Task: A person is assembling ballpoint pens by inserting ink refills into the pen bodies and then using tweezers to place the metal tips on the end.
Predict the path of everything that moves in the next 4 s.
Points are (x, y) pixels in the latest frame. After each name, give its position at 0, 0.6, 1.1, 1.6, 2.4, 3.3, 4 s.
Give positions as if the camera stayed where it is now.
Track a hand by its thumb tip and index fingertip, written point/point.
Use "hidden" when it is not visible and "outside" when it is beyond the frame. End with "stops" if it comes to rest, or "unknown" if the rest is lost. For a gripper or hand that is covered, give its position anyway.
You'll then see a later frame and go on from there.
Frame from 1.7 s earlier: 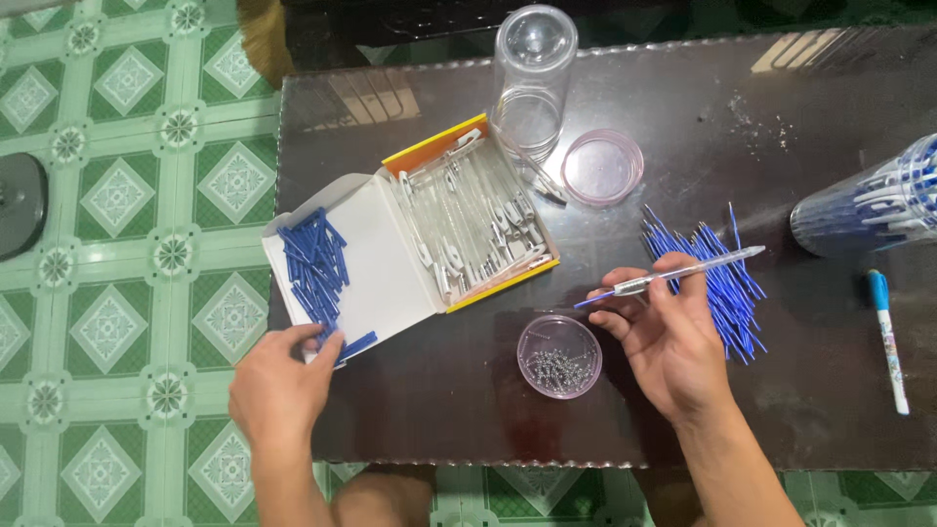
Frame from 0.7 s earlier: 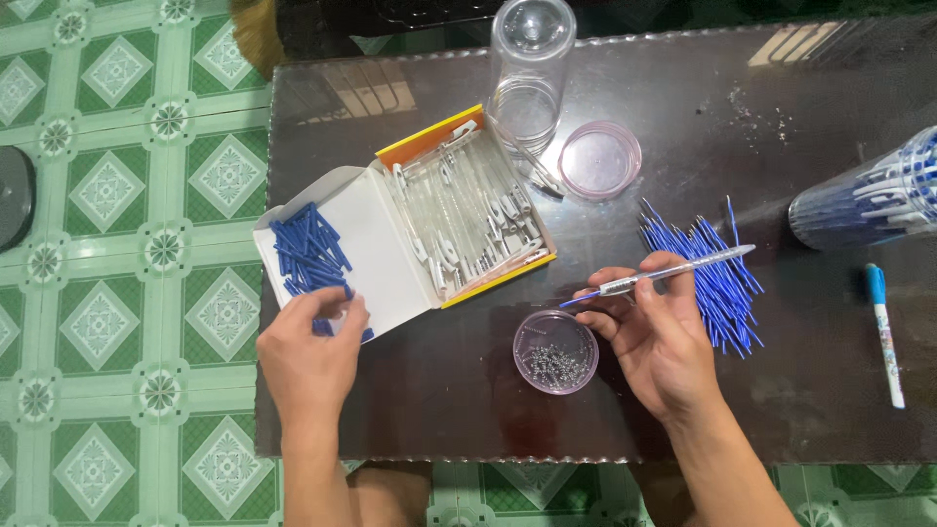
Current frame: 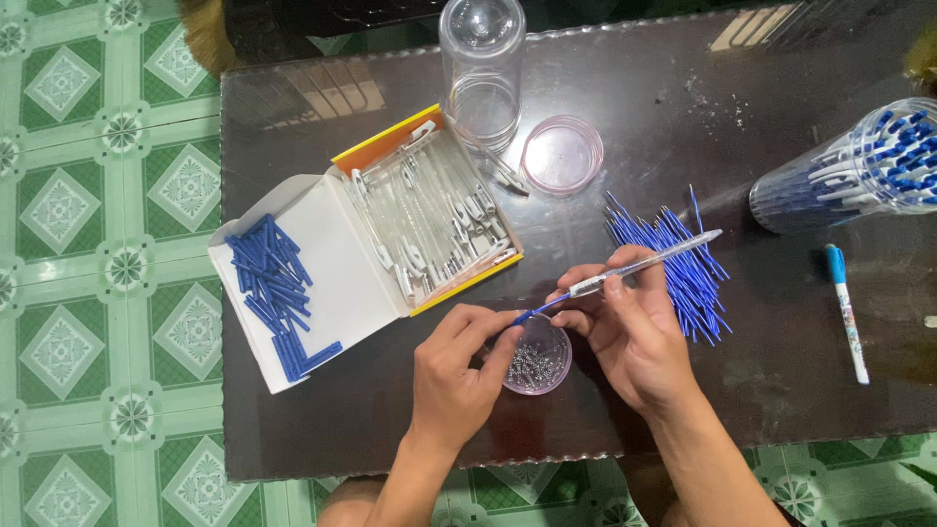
clear pen barrel with white clip: (638, 265) (610, 276) (583, 281) (583, 279) (581, 283) stops
left hand: (516, 329)/(522, 314) (516, 326)/(522, 315) (528, 330)/(522, 327) (522, 332)/(524, 329) (504, 329)/(507, 324) stops
right hand: (610, 281)/(612, 267) (576, 299)/(574, 283) (551, 305)/(551, 295) (561, 299)/(558, 293) (580, 291)/(561, 281) stops

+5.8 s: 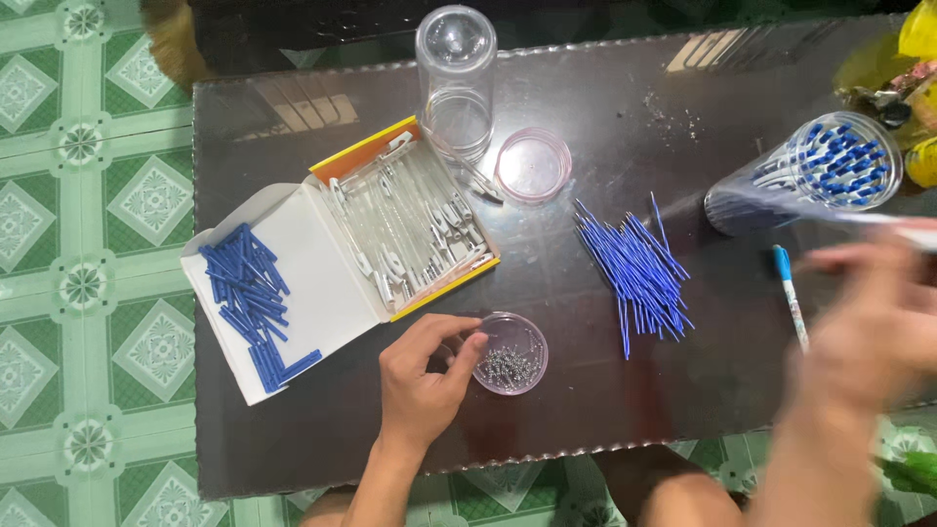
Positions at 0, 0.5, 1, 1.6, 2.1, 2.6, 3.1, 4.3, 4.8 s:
clear pen barrel with white clip: (834, 214) (898, 148) hidden hidden hidden hidden hidden hidden hidden
clear pen barrel with white clip: hidden hidden hidden hidden (464, 169) hidden hidden (538, 326) (549, 315)
thin blue ink refill: hidden hidden hidden hidden hidden hidden (585, 260) (480, 320) (486, 331)
left hand: (482, 334)/(479, 328) (467, 328)/(468, 327) (463, 327)/(464, 327) (499, 344)/(473, 367) (480, 332)/(465, 353) (492, 336)/(486, 337) (493, 354)/(493, 353) (456, 330)/(466, 318) (474, 338)/(480, 331)
right hand: (857, 241)/(869, 239) (919, 161)/(907, 151) unknown

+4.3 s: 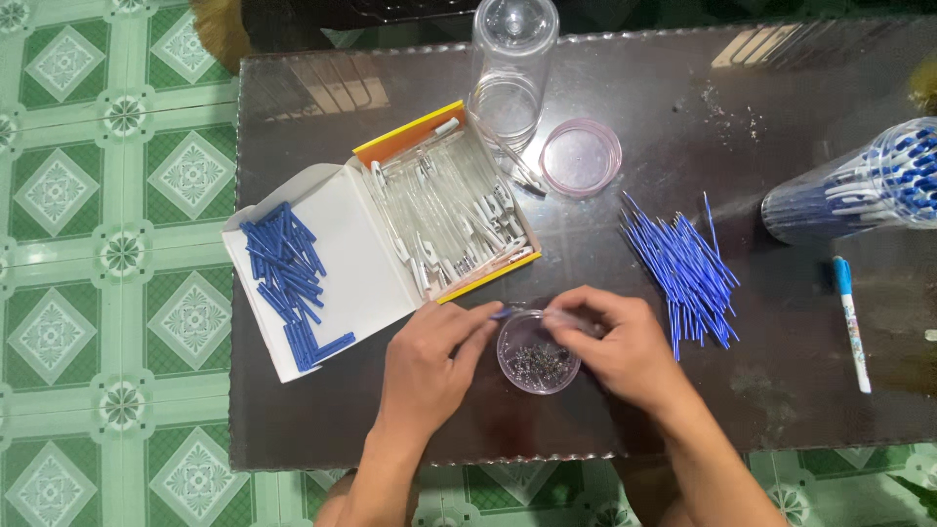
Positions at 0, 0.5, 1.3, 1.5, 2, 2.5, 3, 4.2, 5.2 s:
clear pen barrel with white clip: (574, 322) (586, 312) (611, 278) (612, 272) (602, 273) (565, 286) (577, 290) (571, 273) (658, 243)
thin blue ink refill: (515, 312) (521, 323) (512, 325) (523, 327) (523, 320) (502, 328) (502, 330) hidden hidden
short blue pen plunger: hidden hidden hidden hidden hidden hidden hidden (378, 310) (543, 330)
left hand: (492, 320)/(502, 309) (509, 330)/(515, 323) (516, 329)/(518, 324) (521, 331)/(524, 325) (523, 326)/(526, 321) (513, 332)/(506, 319) (507, 341)/(497, 311) (350, 323)/(366, 299) (545, 336)/(533, 333)
right hand: (548, 330)/(542, 315) (559, 326)/(553, 322) (617, 275)/(609, 253) (617, 272)/(607, 244) (611, 273)/(614, 254) (542, 312)/(541, 294) (540, 314)/(538, 301) (548, 299)/(541, 286) (632, 259)/(629, 250)

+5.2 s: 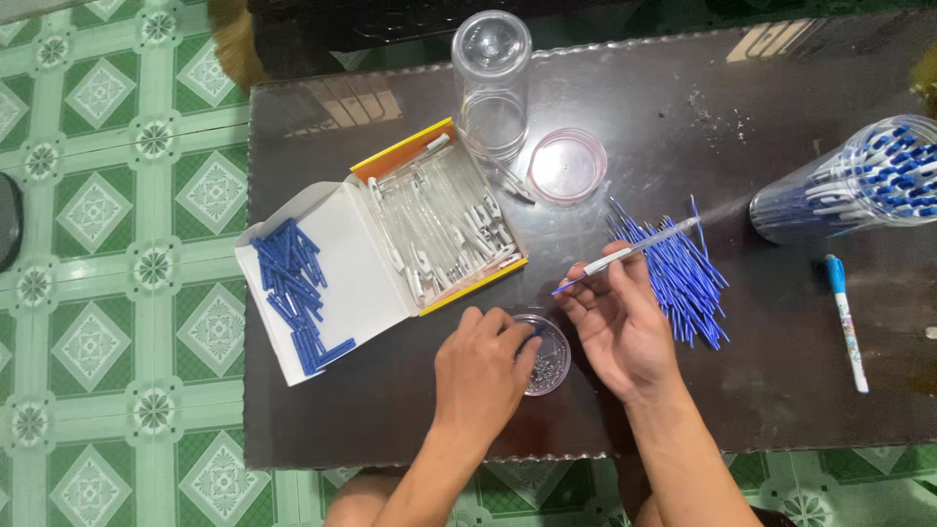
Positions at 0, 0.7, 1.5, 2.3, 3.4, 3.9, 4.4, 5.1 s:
clear pen barrel with white clip: (638, 247) (626, 253) (590, 269) (575, 274) (575, 273) (575, 281) (580, 279) (676, 210)
short blue pen plunger: (533, 334) (521, 322) (502, 325) (510, 316) hidden hidden hidden hidden
left hand: (535, 340)/(523, 337) (522, 327)/(525, 320) (515, 318)/(514, 315) (510, 318)/(511, 315) (517, 316)/(514, 310) (512, 315)/(509, 310) (517, 311)/(513, 308) (527, 329)/(526, 327)
right hand: (614, 264)/(611, 255) (593, 278)/(590, 267) (557, 292)/(553, 277) (551, 299)/(544, 287) (542, 298)/(529, 297) (538, 303)/(524, 297) (543, 301)/(525, 294) (659, 265)/(635, 257)

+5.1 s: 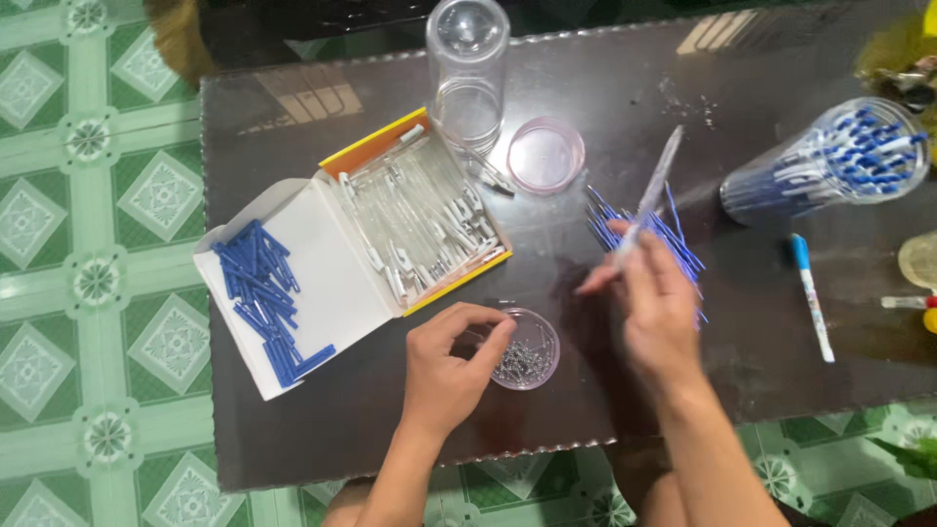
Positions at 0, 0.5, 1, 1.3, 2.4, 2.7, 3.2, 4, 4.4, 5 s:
clear pen barrel with white clip: hidden hidden hidden hidden hidden hidden (605, 288) (564, 325) (555, 337) (555, 318)
thin blue ink refill: hidden hidden hidden hidden hidden (606, 237) (572, 267) (515, 319) (491, 315) (507, 304)
left hand: (510, 325)/(508, 323) (489, 312)/(489, 312) (485, 318)/(486, 322) (533, 349)/(517, 359) (490, 340)/(490, 332) (486, 349)/(487, 327) (484, 350)/(488, 346) (467, 299)/(465, 279) (458, 294)/(457, 283) (508, 314)/(510, 310)

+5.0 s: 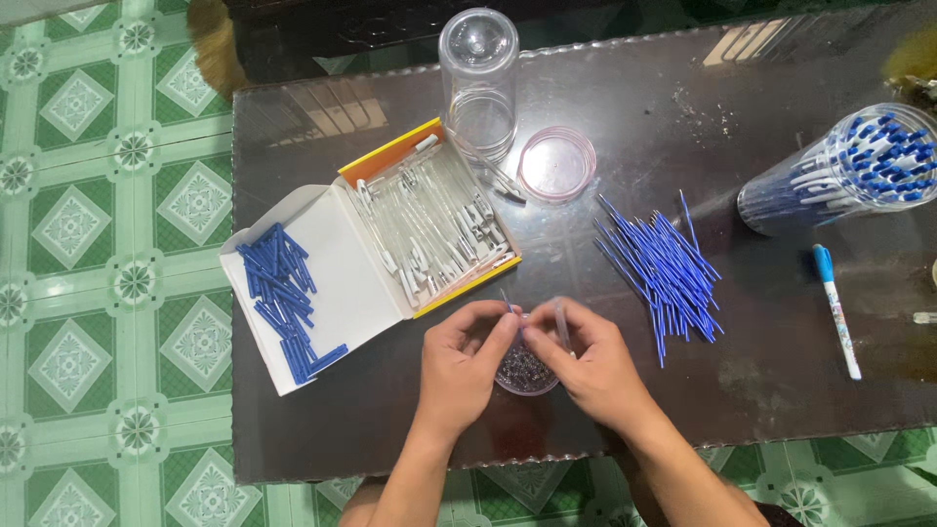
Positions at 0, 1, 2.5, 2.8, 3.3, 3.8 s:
clear pen barrel with white clip: (562, 326) (590, 296) (666, 262) (663, 262) (650, 265) (623, 271)
thin blue ink refill: (514, 310) (508, 338) (571, 284) (568, 285) (560, 291) (538, 309)
left hand: (514, 320)/(517, 316) (523, 337)/(528, 326) (516, 358)/(519, 341) (520, 363)/(517, 356) (508, 344)/(509, 336) (512, 330)/(515, 319)
right hand: (533, 330)/(528, 325) (594, 286)/(590, 285) (638, 268)/(646, 260) (634, 271)/(642, 263) (628, 272)/(636, 258) (604, 282)/(609, 267)

